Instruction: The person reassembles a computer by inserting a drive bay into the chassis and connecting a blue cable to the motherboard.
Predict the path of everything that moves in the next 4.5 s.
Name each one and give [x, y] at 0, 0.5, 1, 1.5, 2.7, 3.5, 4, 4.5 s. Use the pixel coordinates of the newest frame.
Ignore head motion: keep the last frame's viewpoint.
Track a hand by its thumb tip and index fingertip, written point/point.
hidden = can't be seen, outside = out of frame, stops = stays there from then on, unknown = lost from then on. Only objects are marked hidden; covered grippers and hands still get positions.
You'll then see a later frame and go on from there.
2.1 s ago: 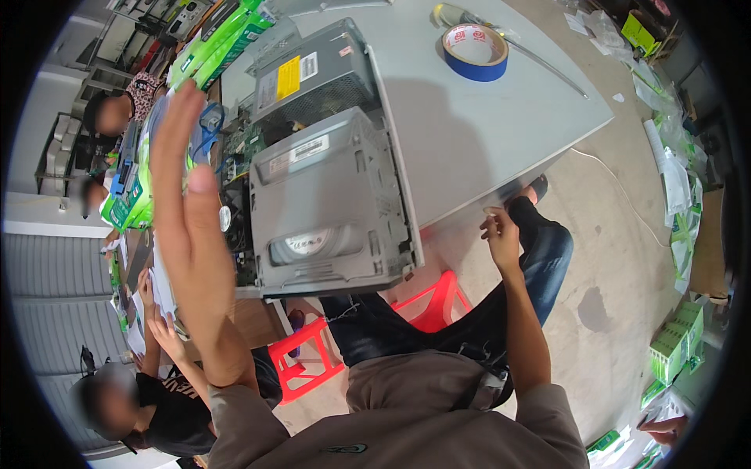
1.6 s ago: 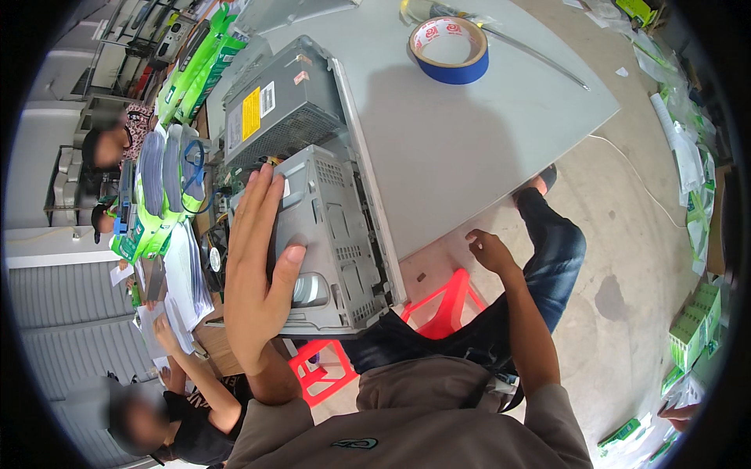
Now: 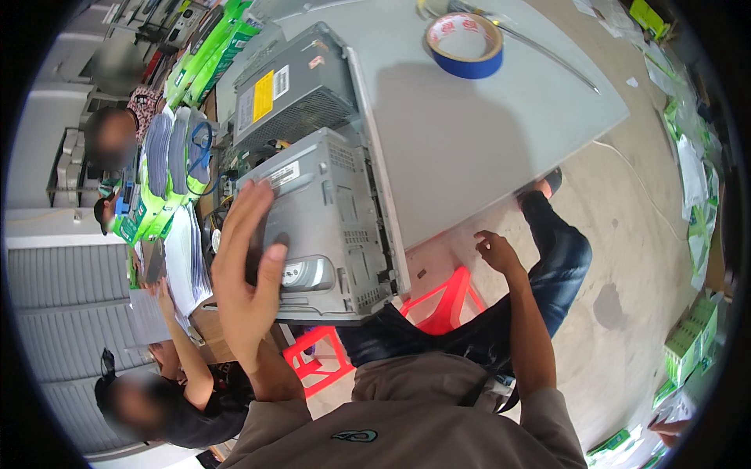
gray metal drive bay: [305, 225] [299, 231] [305, 229] [287, 233] [303, 232] [312, 224] [286, 238] [275, 244]
left hand: [283, 239]/[268, 191] [307, 253]/[278, 189] [304, 257]/[279, 189] [282, 244]/[254, 180] [302, 312]/[258, 281] [332, 313]/[314, 309] [326, 308]/[324, 308] [318, 309]/[321, 310]
right hand: [480, 245]/[478, 236] [484, 252]/[482, 239] [476, 248]/[474, 231] [480, 248]/[478, 240] [397, 303]/[435, 264] [384, 315]/[365, 318] [350, 314]/[304, 278] [337, 305]/[290, 255]

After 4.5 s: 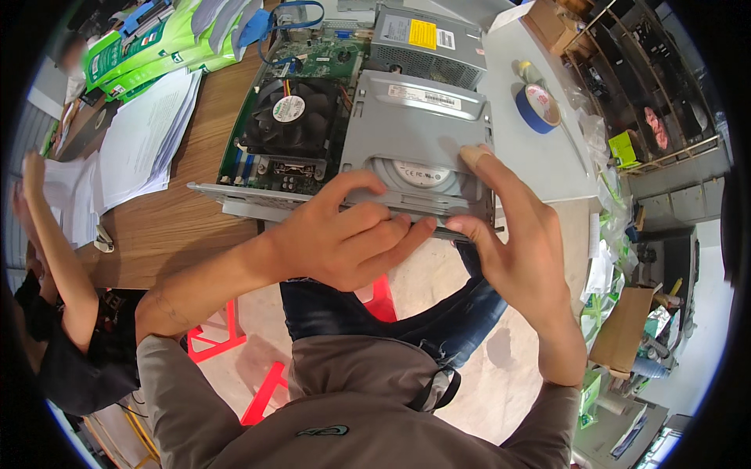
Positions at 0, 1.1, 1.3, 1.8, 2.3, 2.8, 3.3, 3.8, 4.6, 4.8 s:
open computer chassis: [356, 117] [356, 117] [356, 117] [356, 117] [356, 108] [406, 128] [408, 136] [428, 159] [420, 176] [423, 181]
gray metal drive bay: [420, 143] [431, 152] [430, 151] [427, 148] [418, 147] [508, 142] [503, 109] [516, 127] [518, 135] [524, 141]
blue SATA cable: [282, 23] [282, 23] [282, 23] [282, 23] [282, 23] [282, 23] [282, 23] [254, 165] [234, 283] [272, 323]
left hand: [392, 231]/[421, 226] [437, 85]/[414, 95] [438, 81]/[418, 93] [363, 82]/[348, 78] [236, 193]/[229, 190] [391, 304]/[404, 283] [473, 314]/[501, 279] [236, 258]/[230, 234] unknown
right hand: [458, 221]/[474, 156] [427, 241]/[421, 239] [425, 241]/[418, 243] [435, 249]/[440, 231] [437, 245]/[527, 189] [548, 194]/[582, 175] [546, 153]/[554, 129] [543, 157]/[561, 136] [552, 154]/[565, 138] [556, 160]/[567, 147]

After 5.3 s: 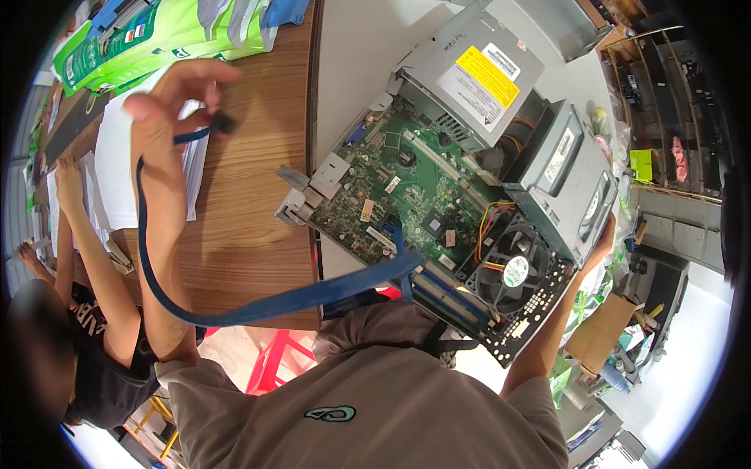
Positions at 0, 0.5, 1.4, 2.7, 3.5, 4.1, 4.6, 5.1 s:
gray metal drive bay: [569, 182] [572, 184] [582, 155] [574, 177] [566, 185] [573, 192] stops
blue SATA cable: [205, 319] [262, 236] [284, 196] [243, 179] [252, 141] [226, 233] [221, 204] [186, 162]
left hand: [114, 110]/[227, 81] [396, 101]/[404, 133] [384, 62]/[400, 88] [356, 50]/[371, 76] [345, 82]/[369, 101] [339, 73]/[346, 109] [317, 73]/[323, 98] [285, 65]/[290, 62]
right hand: [588, 215]/[600, 202] [587, 216]/[598, 203] [499, 170]/[521, 128] [535, 206]/[560, 139] [519, 236]/[583, 141] [642, 213]/[664, 179] [650, 236]/[664, 213] [587, 227]/[607, 218]

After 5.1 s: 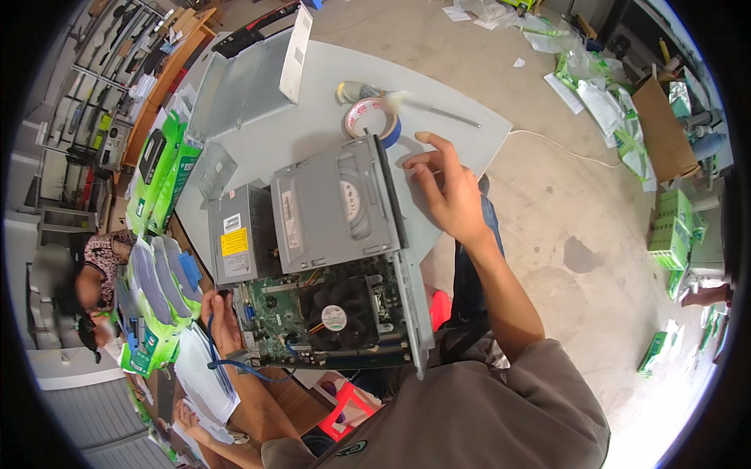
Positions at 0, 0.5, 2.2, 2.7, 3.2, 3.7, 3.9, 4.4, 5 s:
gray metal drive bay: [334, 205] [336, 206] [395, 171] [414, 166] [358, 181] [345, 199] [346, 199] [334, 193] [330, 204]
blue SATA cable: [223, 363] [213, 372] [236, 373] [235, 370] [234, 370] [232, 385] [245, 405] [250, 389] [255, 378]
left hand: [212, 298]/[215, 292] [212, 305]/[218, 301] [247, 317]/[240, 313] [248, 318]/[242, 313] [248, 315]/[240, 311] [243, 321]/[237, 315] [224, 326]/[225, 319] [215, 328]/[226, 314] [213, 323]/[222, 311]
right hand: [421, 169]/[424, 138] [416, 207]/[416, 156] [426, 159]/[437, 123] [437, 157]/[444, 125] [354, 228]/[345, 151] [370, 273]/[323, 213] [381, 265]/[313, 224] [389, 250]/[303, 227] [378, 241]/[288, 228]

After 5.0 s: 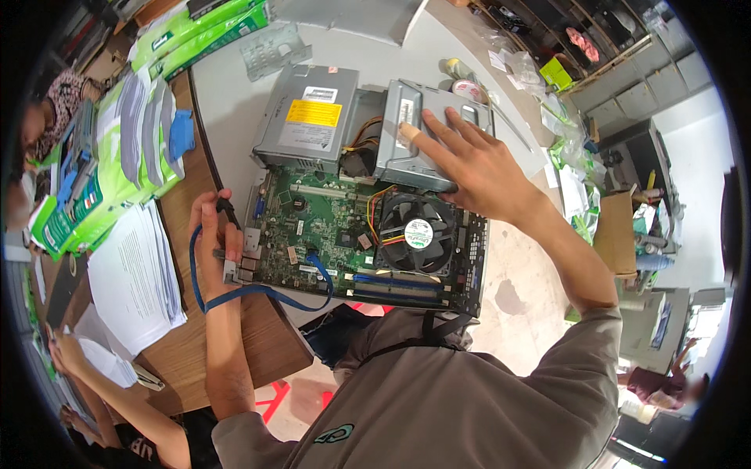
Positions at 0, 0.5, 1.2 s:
blue SATA cable: [223, 300] [221, 260] [221, 260]
left hand: [200, 203]/[215, 193] [211, 227]/[208, 203] [432, 196]/[448, 127]
right hand: [453, 187]/[411, 129] [510, 164]/[531, 123] [538, 125]/[534, 109]

